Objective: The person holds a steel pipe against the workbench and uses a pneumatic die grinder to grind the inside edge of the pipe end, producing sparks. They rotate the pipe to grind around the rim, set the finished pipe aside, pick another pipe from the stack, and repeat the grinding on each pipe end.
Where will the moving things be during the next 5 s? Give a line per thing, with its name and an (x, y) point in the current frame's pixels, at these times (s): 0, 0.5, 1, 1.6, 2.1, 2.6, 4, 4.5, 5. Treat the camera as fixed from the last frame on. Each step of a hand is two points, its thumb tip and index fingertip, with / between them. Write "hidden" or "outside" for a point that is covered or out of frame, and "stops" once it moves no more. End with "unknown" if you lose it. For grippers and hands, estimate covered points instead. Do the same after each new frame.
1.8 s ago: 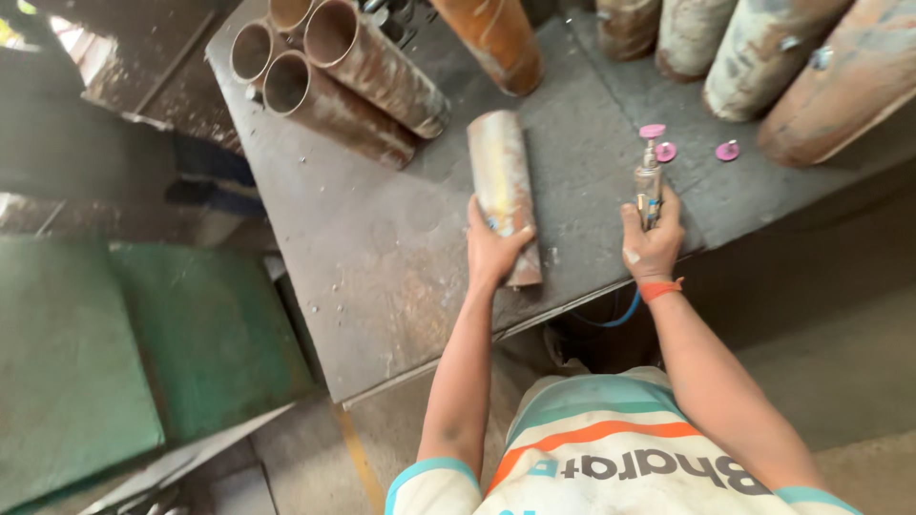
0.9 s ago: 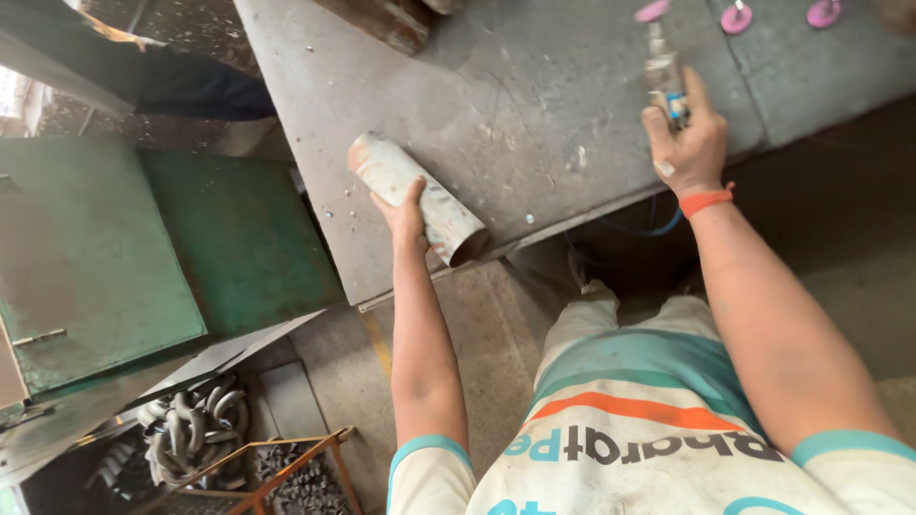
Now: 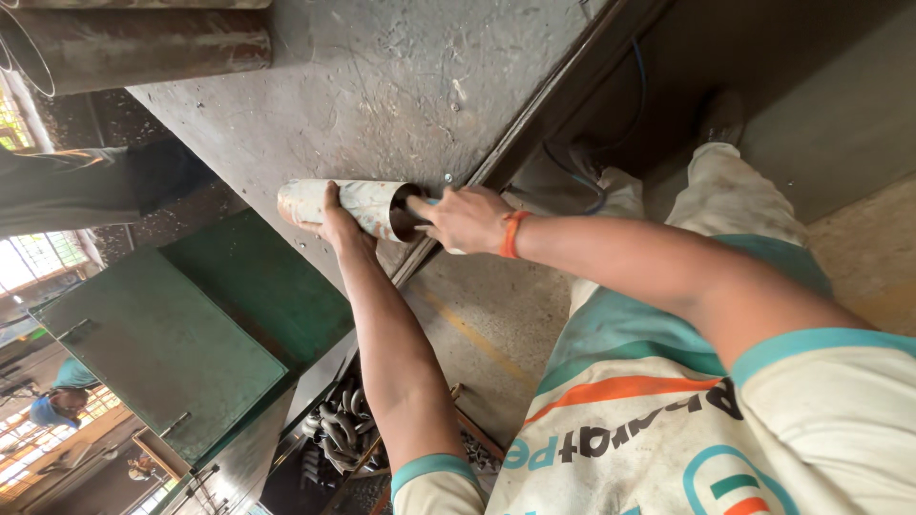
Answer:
pneumatic die grinder with pink wheel: (424, 212) (403, 208) hidden hidden hidden hidden (404, 209) (404, 210) hidden
left hand: (330, 184)/(297, 220) (328, 182)/(289, 215) (322, 179)/(285, 212) (324, 179)/(286, 211) (323, 182)/(284, 208) (322, 181)/(281, 207) (324, 187)/(287, 210) (320, 185)/(282, 210) (320, 196)/(266, 213)
right hand: (431, 234)/(417, 201) (421, 223)/(421, 223) (419, 228)/(414, 226) (420, 227)/(423, 227) (415, 230)/(417, 230) (413, 222)/(415, 220) (420, 228)/(417, 226) (416, 222)/(413, 216) (415, 234)/(424, 232)

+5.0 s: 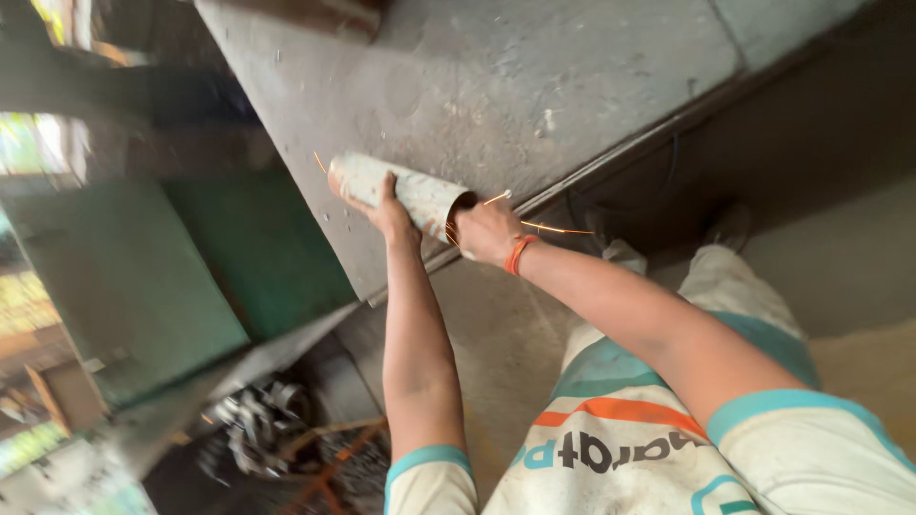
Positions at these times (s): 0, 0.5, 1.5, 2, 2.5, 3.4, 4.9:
pneumatic die grinder with pink wheel: hidden hidden (468, 219) (468, 217) hidden hidden outside
whitish steel pipe with rust streaks: (402, 196) (416, 191) (409, 193) (404, 195) (404, 194) (410, 191) (425, 172)
left hand: (392, 173)/(334, 174) (388, 175)/(332, 201) (390, 168)/(335, 189) (392, 169)/(342, 189) (391, 169)/(339, 187) (390, 167)/(332, 187) (372, 158)/(343, 161)
right hand: (466, 234)/(472, 235) (454, 229)/(467, 225) (467, 225)/(472, 220) (466, 233)/(471, 229) (471, 226)/(472, 222) (453, 226)/(464, 221) (557, 40)/outside

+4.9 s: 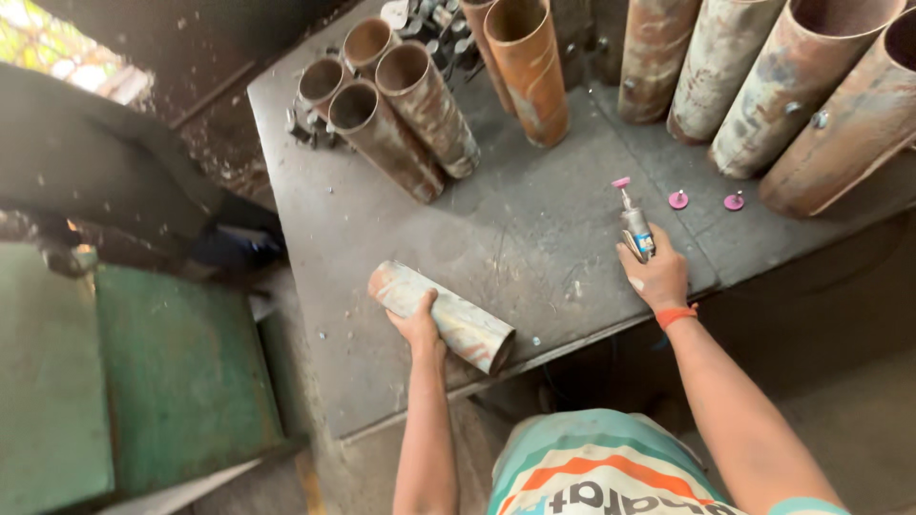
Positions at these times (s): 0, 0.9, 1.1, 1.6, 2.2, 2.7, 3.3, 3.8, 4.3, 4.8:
pneumatic die grinder with pink wheel: (637, 226) (635, 213) (635, 213) (643, 211) (657, 212) (660, 216) (659, 220) (659, 222) (645, 222) (651, 221)
whitish steel pipe with rust streaks: (442, 318) (449, 142) (454, 149) stops
rusty steel pipe with grey patches: (654, 57) (654, 57) (654, 57) (620, 56) (579, 177) (526, 259) (435, 331) (453, 310) (427, 309) (435, 304)
left hand: (434, 292)/(393, 289) (482, 143)/(404, 137) (567, 126)/(532, 82) (658, 40)/outside (606, 198)/(569, 134) (549, 285)/(508, 232) (456, 332)/(463, 318) (439, 308)/(472, 272) (452, 299)/(415, 290) (482, 281)/(448, 256)
right hand: (620, 247)/(641, 226) (618, 231)/(646, 210) (620, 229)/(645, 210) (628, 228)/(654, 207) (642, 228)/(666, 210) (642, 235)/(667, 215) (640, 235)/(664, 216) (639, 236)/(664, 217) (631, 240)/(655, 219) (639, 238)/(663, 215)

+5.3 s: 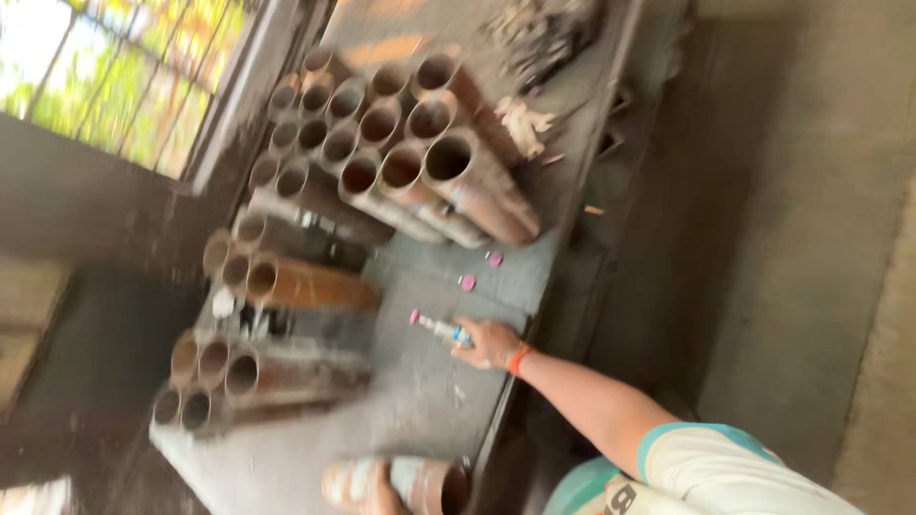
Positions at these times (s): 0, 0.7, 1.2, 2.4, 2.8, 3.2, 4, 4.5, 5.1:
pneumatic die grinder with pink wheel: (448, 330) (478, 394) (497, 491) (450, 511) (449, 505) hidden hidden hidden hidden
rusty steel pipe with grey patches: (396, 485) (397, 501) (393, 511) stops
left hand: (381, 455)/(359, 465) (381, 475)/outside (378, 481)/outside (376, 483)/outside (376, 481)/outside (376, 480)/outside stops
right hand: (453, 353)/(457, 321) (486, 416)/(482, 387) (516, 506)/(488, 473) outside stops

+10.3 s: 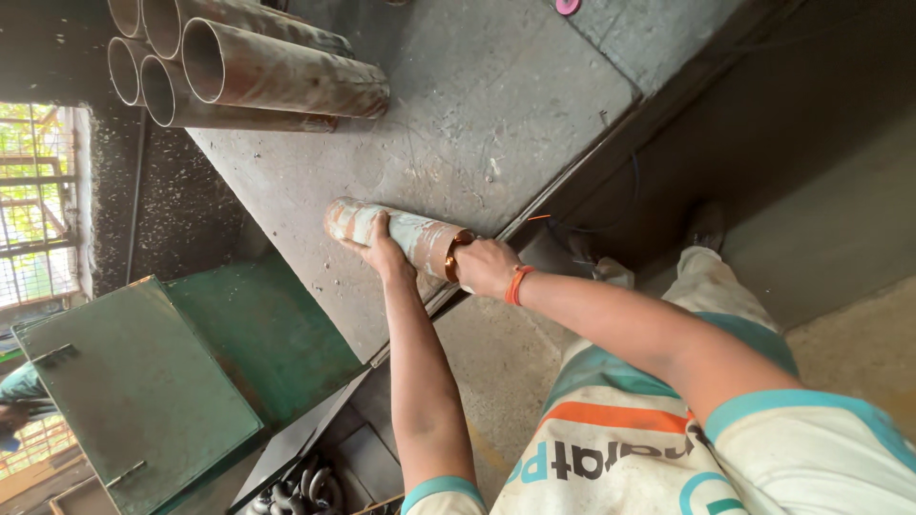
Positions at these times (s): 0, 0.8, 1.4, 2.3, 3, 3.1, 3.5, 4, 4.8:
pneumatic die grinder with pink wheel: hidden (517, 137) (529, 52) (516, 42) (555, 38) (556, 36) (564, 36) (552, 40) (541, 38)
rusty steel pipe with grey patches: (401, 237) (410, 227) (255, 132) (264, 120) stops
pale grey steel pipe with welded nut: hidden outside outside outside outside (450, 12) (428, 174) (404, 191) (391, 205)
left hand: (382, 213)/(337, 232) (383, 203)/(354, 216) (284, 131)/(216, 158) outside (399, 52)/(389, 58) (411, 120)/(402, 134) (377, 265)/(374, 262) (431, 198)/(387, 116) (428, 221)/(410, 198)
right hand: (465, 268)/(471, 269) (514, 171)/(530, 136) (515, 85)/(541, 53) (504, 74)/(529, 26) (535, 65)/(561, 23) (540, 67)/(565, 22) (546, 68)/(566, 29) (535, 74)/(564, 44) (524, 71)/(552, 25)

